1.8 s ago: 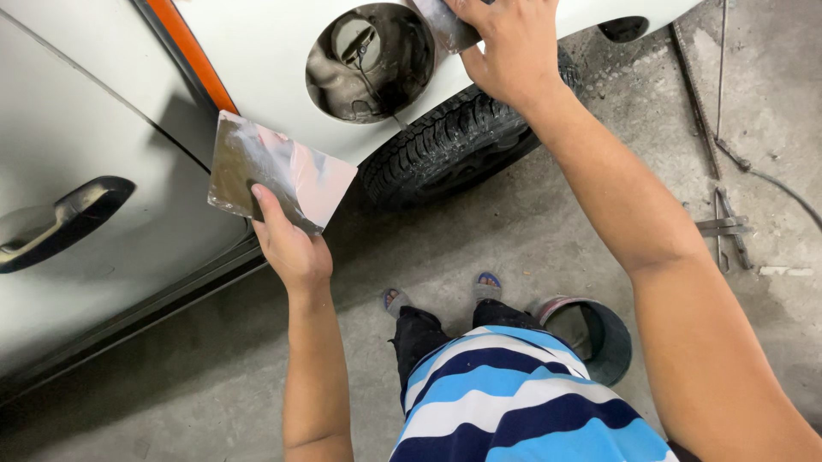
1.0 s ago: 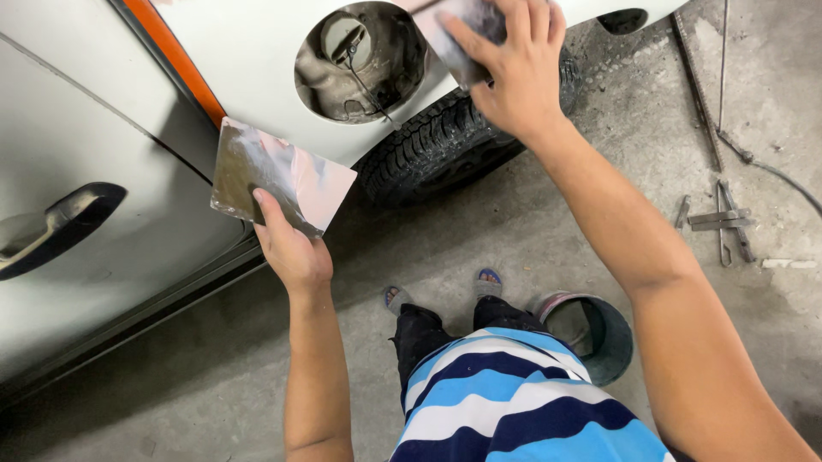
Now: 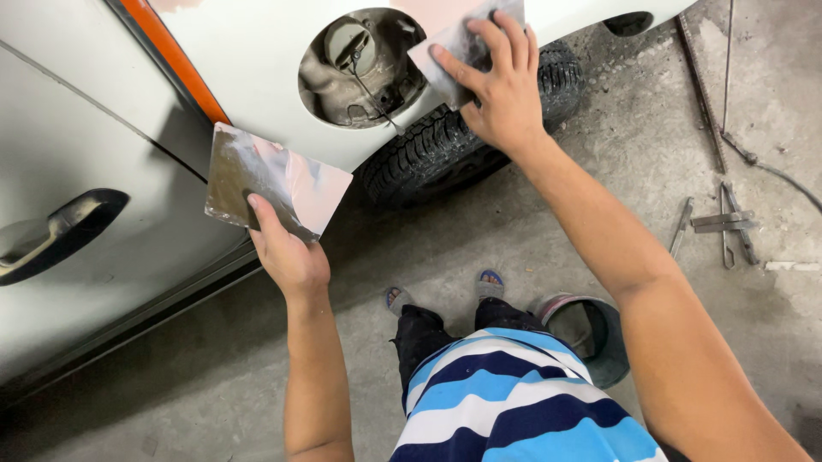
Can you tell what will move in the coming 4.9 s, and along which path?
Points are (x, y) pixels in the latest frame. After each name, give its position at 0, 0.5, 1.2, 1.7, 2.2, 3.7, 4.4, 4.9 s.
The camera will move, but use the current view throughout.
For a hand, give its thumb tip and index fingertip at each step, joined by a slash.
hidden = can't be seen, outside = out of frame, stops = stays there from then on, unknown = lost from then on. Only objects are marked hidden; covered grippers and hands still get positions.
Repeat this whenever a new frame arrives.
metal putty plate with pink filler: (275, 182) (290, 176) (297, 116) (314, 137) (312, 142) (313, 147) stops
metal putty spreader: (467, 49) (495, 43) (520, 31) outside (508, 47) (470, 14) (458, 35) (501, 37)
left hand: (251, 200)/(252, 166) (274, 188)/(275, 158) (281, 139)/(278, 114) (293, 152)/(293, 127) (294, 156)/(293, 131) (293, 160)/(294, 134) (293, 163)/(293, 138) (292, 164)/(291, 142)
right hand: (473, 99)/(438, 58) (504, 90)/(477, 46) (532, 77)/(505, 31) (509, 3)/outside (513, 98)/(479, 62) (484, 69)/(459, 17) (460, 87)/(434, 44) (502, 83)/(481, 42)

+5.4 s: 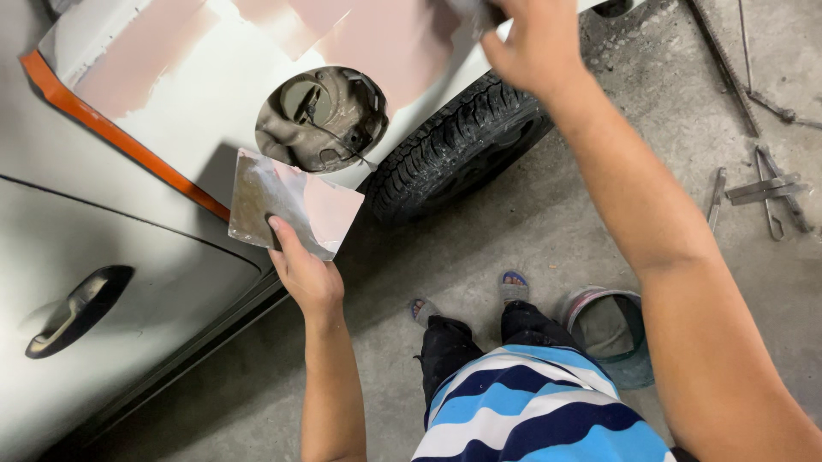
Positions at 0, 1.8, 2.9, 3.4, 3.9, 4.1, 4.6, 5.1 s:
metal putty plate with pink filler: (293, 204) (374, 200) (364, 202) (375, 202) (401, 258) (355, 273) (302, 303) (337, 355)
metal putty spreader: hidden outside hidden (512, 115) (491, 273) (527, 245) (515, 252) (349, 381)
left hand: (273, 222)/(275, 194) (342, 205)/(361, 177) (333, 208)/(345, 181) (353, 211)/(358, 186) (367, 253)/(389, 231) (321, 270)/(349, 245) (268, 304)/(294, 272) (318, 354)/(347, 360)

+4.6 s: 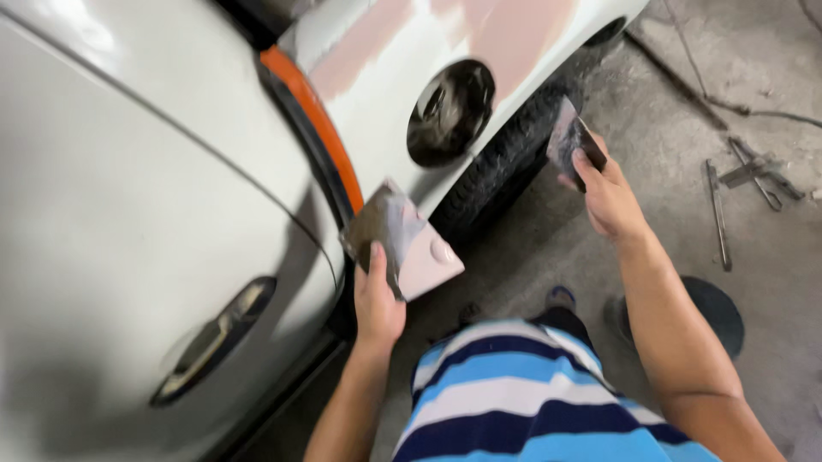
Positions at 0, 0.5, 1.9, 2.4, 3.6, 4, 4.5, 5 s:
metal putty plate with pink filler: (401, 241) (445, 280) (326, 416) (233, 368) (258, 366) (270, 379) (276, 395) (283, 398)
metal putty spreader: (574, 144) (476, 278) (389, 438) (470, 318) (453, 270) (447, 261) (367, 278) (347, 278)
left hand: (375, 243)/(384, 220) (429, 281)/(451, 289) (319, 427)/(339, 422) (233, 387)/(227, 360) (251, 360)/(229, 370) (271, 373)/(257, 393) (266, 381)/(263, 403) (272, 388)/(274, 408)
right hand: (576, 151)/(566, 124) (501, 301)/(456, 282) outside (476, 328)/(474, 306) (455, 276)/(452, 258) (456, 257)/(449, 243) (377, 282)/(363, 276) (352, 276)/(339, 271)

